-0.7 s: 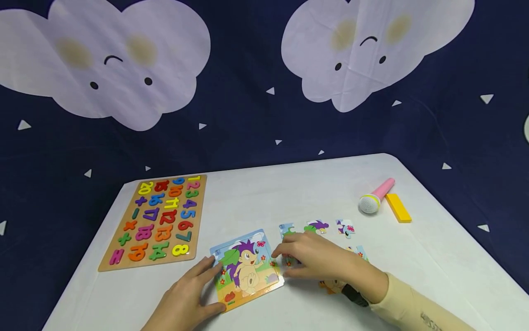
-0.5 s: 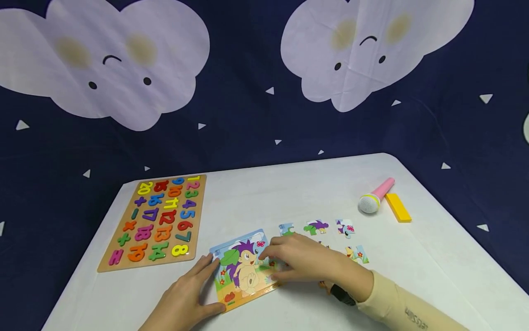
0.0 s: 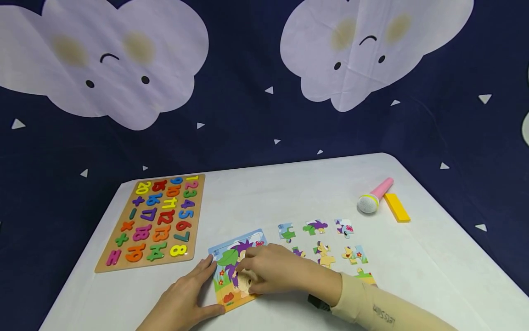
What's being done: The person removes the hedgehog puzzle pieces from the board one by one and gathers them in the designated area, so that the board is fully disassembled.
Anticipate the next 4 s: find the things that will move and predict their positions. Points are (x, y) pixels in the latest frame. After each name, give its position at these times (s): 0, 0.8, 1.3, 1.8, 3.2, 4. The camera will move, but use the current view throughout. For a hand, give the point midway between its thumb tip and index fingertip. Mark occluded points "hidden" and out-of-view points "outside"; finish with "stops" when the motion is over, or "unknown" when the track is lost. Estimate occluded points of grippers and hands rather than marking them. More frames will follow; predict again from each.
hedgehog puzzle corner piece with red apples: (228, 295) (228, 295) (228, 295) (229, 294) (266, 275) (299, 285)
right hand: (244, 284) (233, 293) (230, 293) (230, 294) (269, 275) (302, 286)

